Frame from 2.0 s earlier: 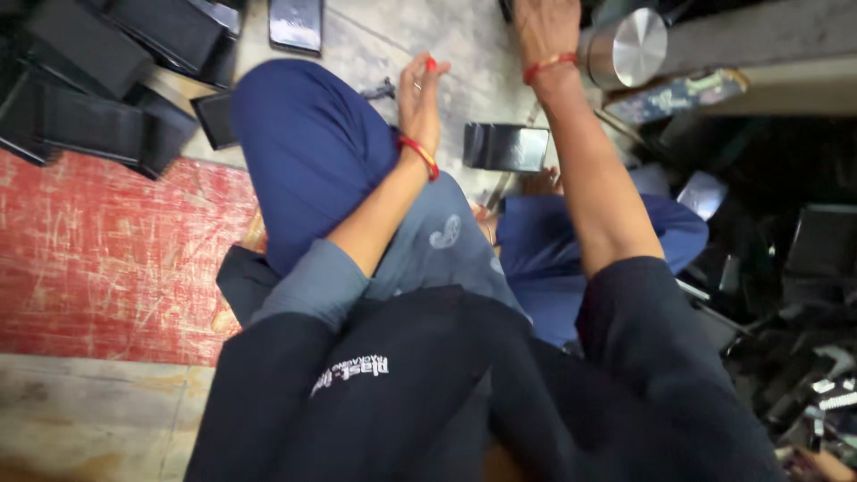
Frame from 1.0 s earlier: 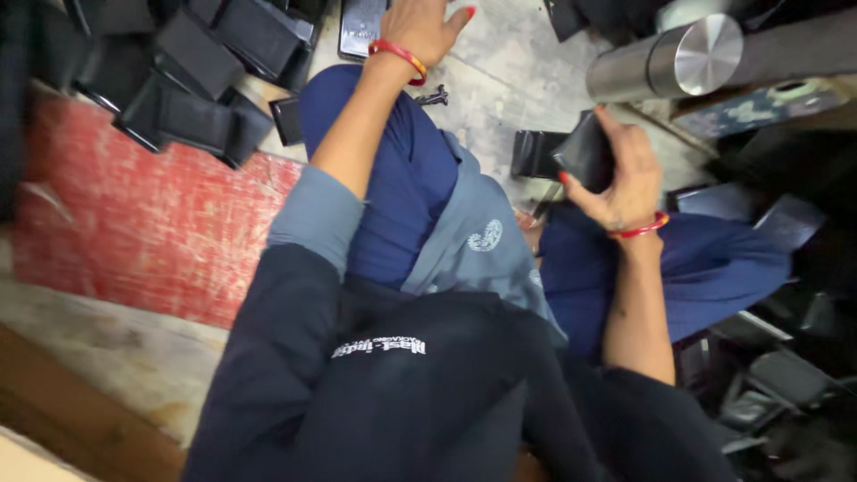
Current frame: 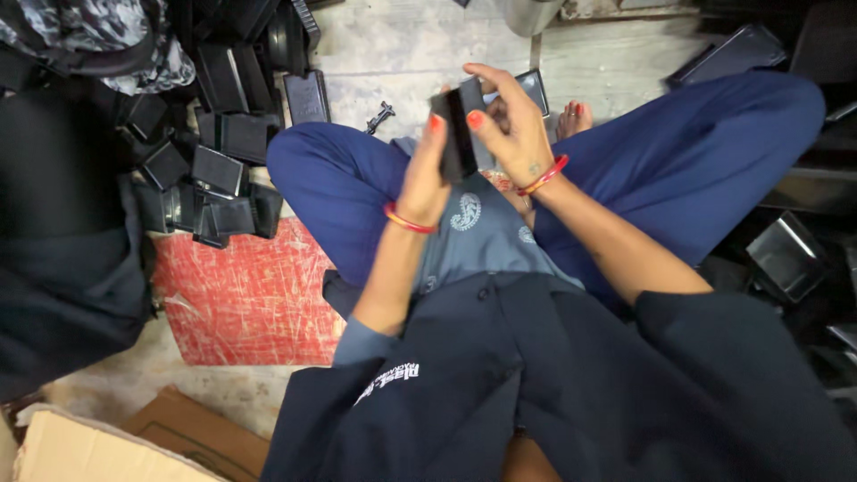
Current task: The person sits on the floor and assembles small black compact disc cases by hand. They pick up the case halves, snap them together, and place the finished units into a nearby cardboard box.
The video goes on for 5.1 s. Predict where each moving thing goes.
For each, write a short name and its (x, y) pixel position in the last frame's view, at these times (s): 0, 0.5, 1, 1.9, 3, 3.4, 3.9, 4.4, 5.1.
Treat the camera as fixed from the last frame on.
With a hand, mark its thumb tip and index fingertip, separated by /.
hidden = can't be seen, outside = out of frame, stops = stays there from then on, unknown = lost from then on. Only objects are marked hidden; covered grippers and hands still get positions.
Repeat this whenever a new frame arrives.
black plastic case half: (473, 120) (461, 124) (517, 131) (498, 95) stops
black ribbed case half: (449, 137) (442, 123) (500, 129) hidden hidden hidden hidden hidden hidden
black ribbed case half: hidden hidden hidden (299, 13) (360, 61) (350, 66) (345, 72) (373, 59) (406, 65)
black plastic case half: hidden hidden hidden hidden hidden outside outside (449, 6) (436, 57)
left hand: (442, 122)/(449, 91) (428, 118)/(434, 89) (499, 161)/(488, 125) (361, 40)/(322, 11) (336, 68)/(327, 52) (335, 63)/(363, 41) (311, 74)/(345, 37) (339, 55)/(368, 32) (385, 55)/(397, 28)
right hand: (469, 117)/(471, 69) (455, 127)/(452, 81) (510, 80)/(534, 87) (515, 85)/(524, 51) (407, 85)/(411, 17) (374, 111)/(372, 85) outside unknown

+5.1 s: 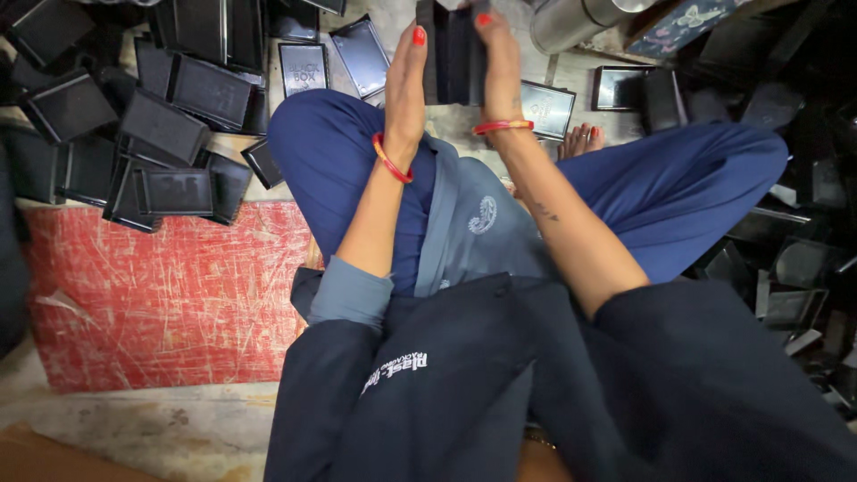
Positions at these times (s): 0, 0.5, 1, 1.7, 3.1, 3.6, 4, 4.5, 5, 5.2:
black ribbed case half: (431, 54) (431, 61) (465, 76) hidden hidden hidden hidden hidden hidden hidden
black plastic case half: (470, 54) (447, 61) (485, 73) (523, 114) hidden hidden hidden hidden hidden hidden
stack of black cases: (540, 114) (540, 114) (540, 114) (540, 114) (502, 109) (496, 112) outside outside outside outside
left hand: (417, 37)/(425, 12) (423, 54)/(422, 22) (465, 107)/(460, 62) (511, 107)/(471, 72) (465, 147)/(490, 66) (460, 144)/(492, 46) (464, 389)/(431, 436) outside outside outside
right hand: (491, 18)/(473, 16) (450, 35)/(455, 9) (477, 32)/(496, 25) (546, 83)/(545, 80) (475, 158)/(502, 66) (482, 157)/(499, 42) (518, 430)/(561, 412) outside outside outside

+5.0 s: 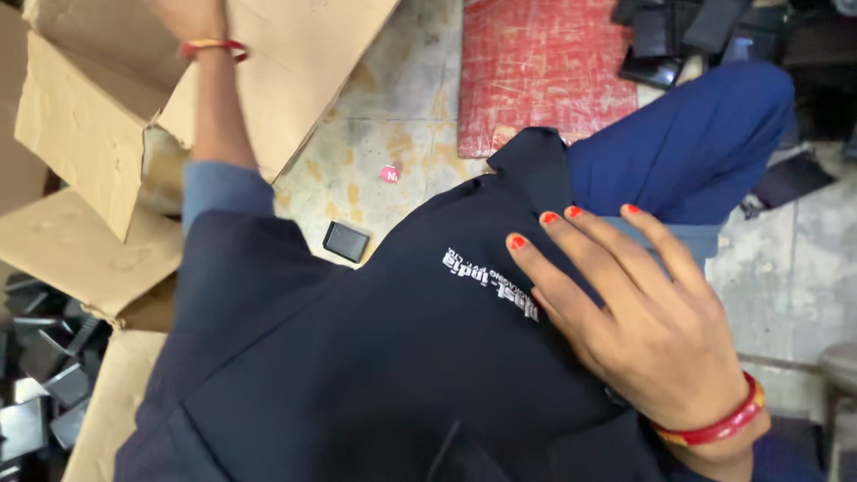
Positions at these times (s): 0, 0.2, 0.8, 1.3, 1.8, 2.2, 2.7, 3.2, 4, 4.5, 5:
stack of black cases: (241, 20) (208, 8) hidden hidden hidden hidden hidden hidden (388, 11) (388, 11) hidden
black plastic case half: (776, 192) (776, 192) (776, 192) (776, 192) (795, 209) (809, 285) (788, 304) (831, 303) (827, 296) (825, 315) (771, 305)
black ribbed case half: hidden hidden hidden hidden hidden hidden hidden outside (784, 273) (773, 305) (722, 285)
left hand: (231, 6)/outside (251, 32)/(195, 30) (293, 67)/(244, 78) (618, 100)/(634, 81) (757, 227)/(759, 210) (803, 276)/(807, 277) (819, 266)/outside (856, 169)/outside (803, 264)/(816, 257) (740, 340)/(802, 300) (710, 304)/(729, 286)
right hand: (544, 287)/(519, 234) (556, 290)/(546, 230) (552, 228)/(539, 166) (619, 237)/(659, 184) (790, 293)/(837, 298) (804, 289)/(806, 285) (803, 290)/(771, 276) (826, 297)/outside (820, 291)/(853, 284) (840, 312)/(835, 305) (796, 290)/(772, 306)

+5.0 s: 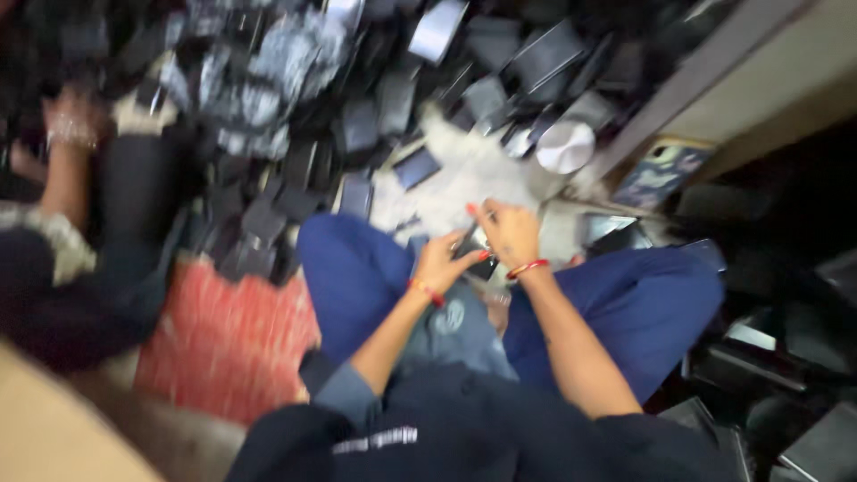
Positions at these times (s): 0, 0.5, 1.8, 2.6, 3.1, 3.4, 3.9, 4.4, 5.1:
black ribbed case half: hidden (362, 126) (458, 219) (406, 216) (445, 227) (447, 234) (455, 235) (475, 266) (477, 242)
black plastic case half: (415, 167) (415, 167) (415, 167) (452, 190) (457, 229) (452, 236) (459, 237) (479, 267) (485, 243)
left hand: (483, 254)/(472, 233) (404, 171)/(388, 142) (439, 216)/(439, 197) (375, 207)/(401, 188) (439, 213)/(462, 202) (440, 213)/(459, 201) (450, 220)/(466, 208) (488, 267)/(491, 256) (464, 229)/(448, 208)
right hand: (474, 206)/(488, 216) (485, 229)/(489, 210) (456, 231)/(461, 217) (455, 202)/(465, 188) (443, 246)/(477, 206) (454, 229)/(480, 194) (452, 230)/(462, 208) (482, 229)/(493, 234) (492, 206)/(507, 216)

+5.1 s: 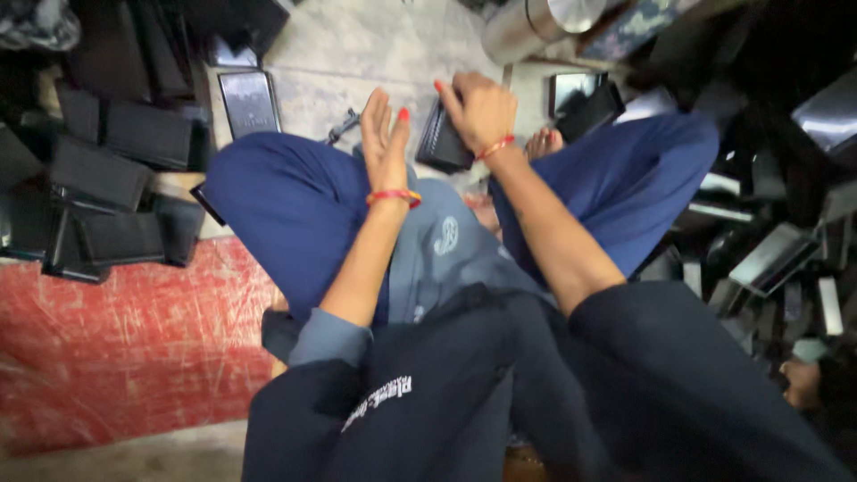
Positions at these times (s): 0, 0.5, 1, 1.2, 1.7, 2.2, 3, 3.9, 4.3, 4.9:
black plastic case half: (449, 134) (450, 104) (450, 104) (450, 104) (450, 104) (450, 104) (450, 104) (450, 104) (450, 104) hidden
black plastic case half: hidden outside (454, 102) (494, 128) (489, 120) (492, 122) (477, 136) (481, 178) (461, 113) (470, 114)
black ribbed case half: hidden hidden outside outside outside (452, 120) (423, 158) (473, 181) (455, 122) hidden
left hand: (408, 117)/(374, 89) (418, 115)/(370, 91) (449, 135)/(439, 116) (486, 185)/(488, 137) outside (389, 113)/(389, 83) (417, 158)/(407, 134) (466, 192)/(455, 161) (435, 106)/(409, 69) (346, 34)/(345, 20)
right hand: (441, 80)/(458, 91) outside (472, 92)/(445, 79) (506, 94)/(492, 68) (523, 88)/(477, 68) (510, 85)/(459, 78) (486, 109)/(456, 90) (471, 120)/(481, 133) (463, 95)/(470, 65) (444, 119)/(466, 70)

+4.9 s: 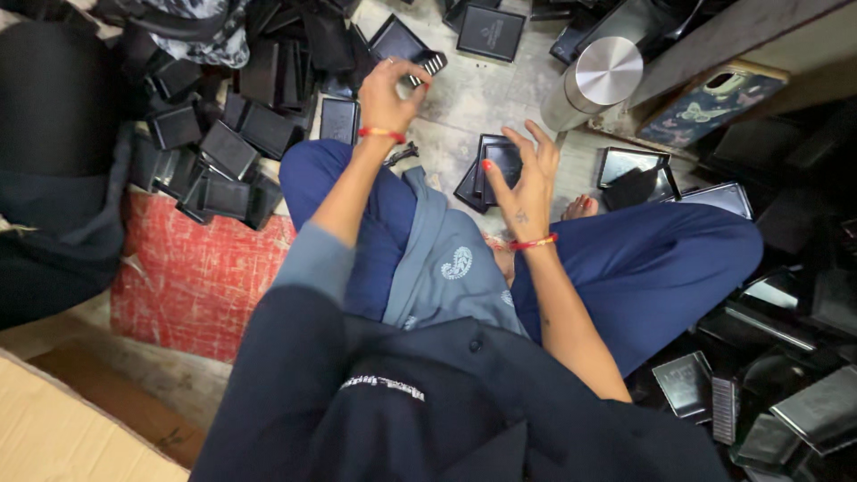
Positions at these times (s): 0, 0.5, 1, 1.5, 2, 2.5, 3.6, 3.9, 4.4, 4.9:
black ribbed case half: (423, 68) (420, 147) (413, 143) (435, 155) (421, 198) (412, 185) (472, 197) (486, 195) (493, 198) (522, 218)
black plastic case half: hidden hidden (378, 50) (478, 154) (444, 210) (439, 211) (488, 197) (500, 194) (501, 197) (524, 207)
left hand: (425, 87)/(426, 76) (418, 132)/(416, 106) (389, 133)/(404, 113) (423, 137)/(446, 120) (427, 185)/(422, 151) (411, 169)/(416, 141) (470, 174)/(469, 147) (487, 177)/(486, 147) (493, 179)/(487, 143) (522, 236)/(521, 196)
right hand: (485, 166)/(513, 128) (437, 157)/(433, 144) (387, 66)/(373, 49) (504, 138)/(503, 130) (443, 207)/(439, 174) (428, 246)/(452, 161) (490, 182)/(485, 147) (503, 178)/(493, 146) (504, 181)/(497, 141) (565, 165)/(564, 190)

